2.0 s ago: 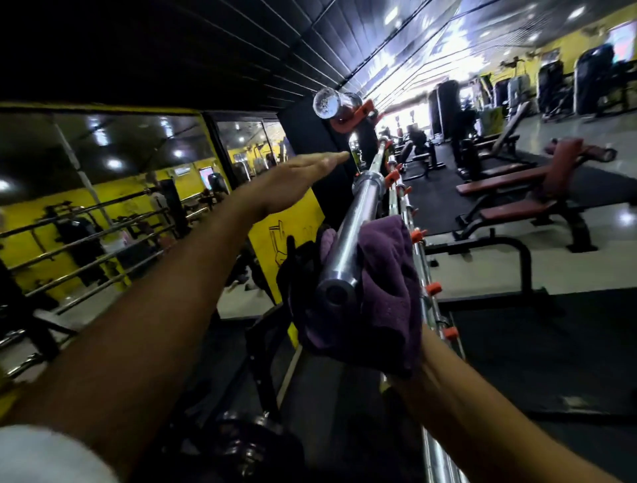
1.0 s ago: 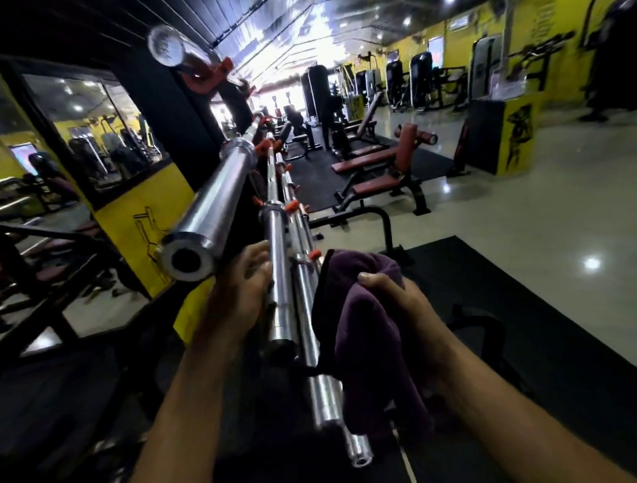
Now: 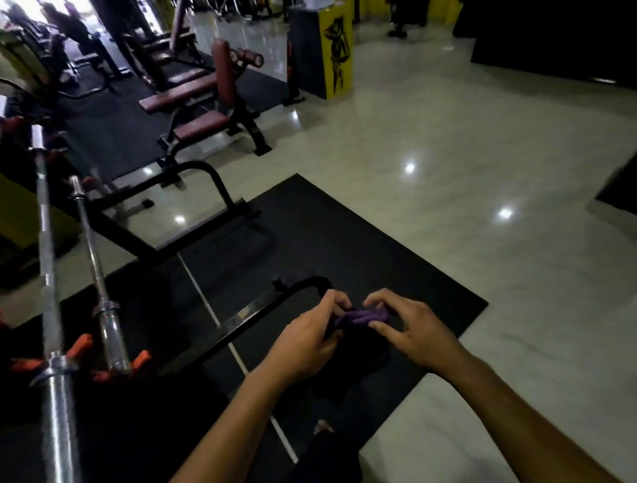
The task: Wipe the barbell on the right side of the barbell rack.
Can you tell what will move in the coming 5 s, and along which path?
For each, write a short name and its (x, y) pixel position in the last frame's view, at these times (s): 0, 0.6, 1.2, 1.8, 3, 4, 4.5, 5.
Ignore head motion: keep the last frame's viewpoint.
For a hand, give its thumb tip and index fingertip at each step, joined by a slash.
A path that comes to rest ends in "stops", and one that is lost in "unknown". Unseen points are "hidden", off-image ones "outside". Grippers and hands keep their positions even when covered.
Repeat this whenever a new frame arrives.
purple cleaning cloth: (360, 334) (385, 256) (410, 210) (370, 161) (158, 115) (30, 86) (5, 61) (1, 69)
left hand: (344, 334)/(351, 309) (330, 258)/(331, 248) (334, 229)/(332, 224) (316, 194)/(312, 192) (158, 122)/(146, 120) (11, 66)/(2, 63) outside outside
right hand: (370, 326)/(365, 310) (391, 245)/(392, 243) (417, 195)/(416, 194) (367, 156)/(366, 155) (151, 106)/(150, 107) (37, 67)/(36, 64) outside/(8, 58) outside

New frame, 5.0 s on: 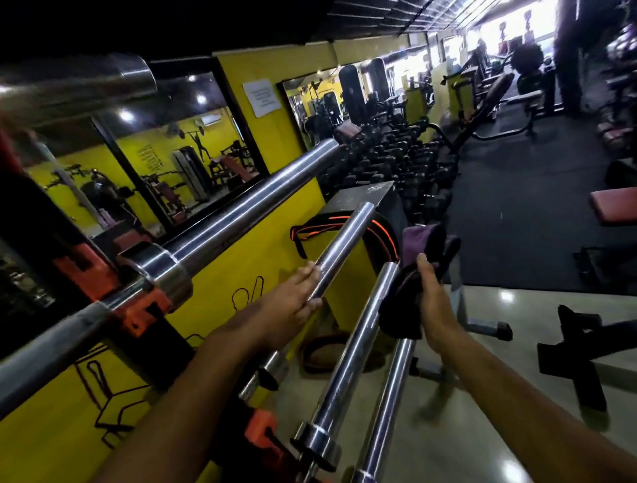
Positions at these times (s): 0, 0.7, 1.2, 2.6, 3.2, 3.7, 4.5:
purple cleaning cloth: (416, 277) (347, 227) (346, 228) (322, 271) (285, 290) (277, 301) (280, 341)
left hand: (320, 298)/(324, 262) (319, 301)/(329, 258) (319, 303)/(328, 259) (298, 353)/(302, 316) (236, 430)/(258, 361) (243, 431)/(256, 365) (242, 427)/(257, 360)
right hand: (408, 251)/(397, 261) (344, 235)/(341, 220) (341, 224)/(338, 217) (320, 269)/(311, 251) (274, 295)/(270, 282) (266, 292)/(279, 300) (274, 333)/(270, 328)

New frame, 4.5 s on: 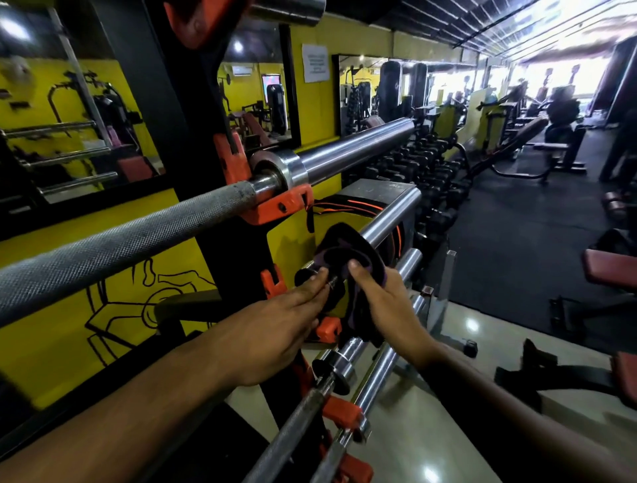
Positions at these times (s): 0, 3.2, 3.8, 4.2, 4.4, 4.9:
purple cleaning cloth: (350, 269) hidden (399, 205) (386, 224) stops

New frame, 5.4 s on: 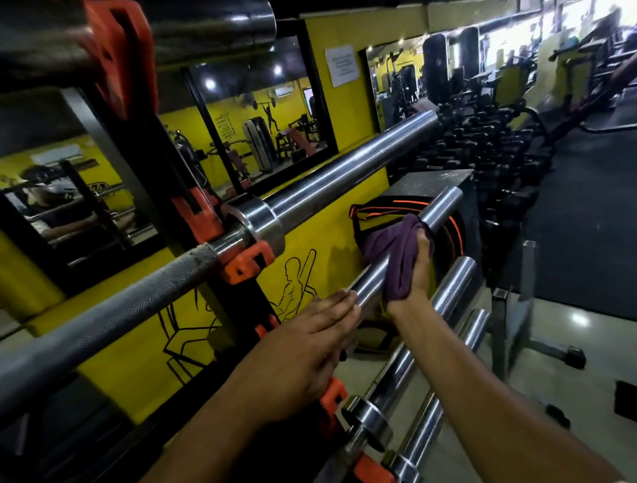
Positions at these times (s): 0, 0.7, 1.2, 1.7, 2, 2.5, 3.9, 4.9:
purple cleaning cloth: (395, 253) (358, 292) (373, 309) (330, 307) (324, 308) (395, 384) (332, 370) (225, 433)
left hand: (341, 343)/(361, 303) (277, 407)/(314, 357) (277, 403)/(309, 353) (260, 421)/(292, 366) (270, 414)/(291, 364) (269, 408)/(291, 362) (261, 429)/(287, 372) outside
right hand: (409, 229)/(386, 243) (374, 271)/(356, 283) (369, 296)/(363, 304) (318, 339)/(330, 302) (287, 311)/(302, 294) (384, 364)/(387, 356) (310, 369)/(342, 381) (219, 455)/(220, 403)

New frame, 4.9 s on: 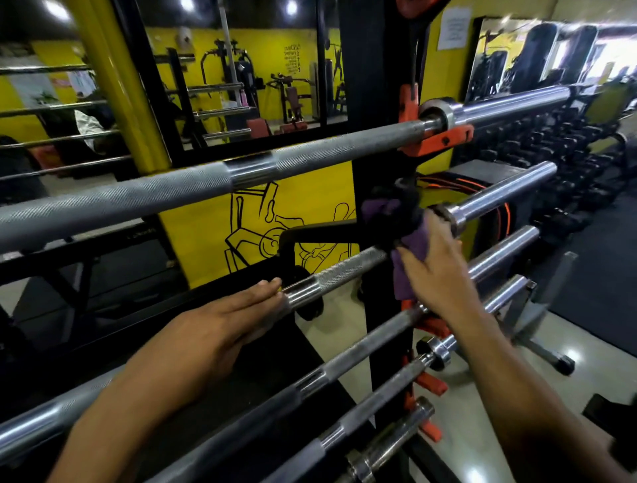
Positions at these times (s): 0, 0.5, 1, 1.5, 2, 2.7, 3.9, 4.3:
purple cleaning cloth: (400, 235) (324, 270) (377, 227) (387, 224) (311, 259) (394, 299) (371, 267) (349, 264)
left hand: (262, 330)/(291, 290) (246, 329)/(289, 296) (255, 325)/(286, 294) (252, 326)/(284, 292) (253, 329)/(284, 293) (256, 326)/(288, 296) (257, 326)/(278, 292) (246, 322)/(242, 293)
right hand: (393, 246)/(402, 218) (311, 285)/(331, 264) (352, 236)/(372, 233) (369, 235)/(389, 230) (305, 275)/(328, 260) (435, 286)/(408, 271) (398, 234)/(366, 242) (316, 313)/(327, 250)

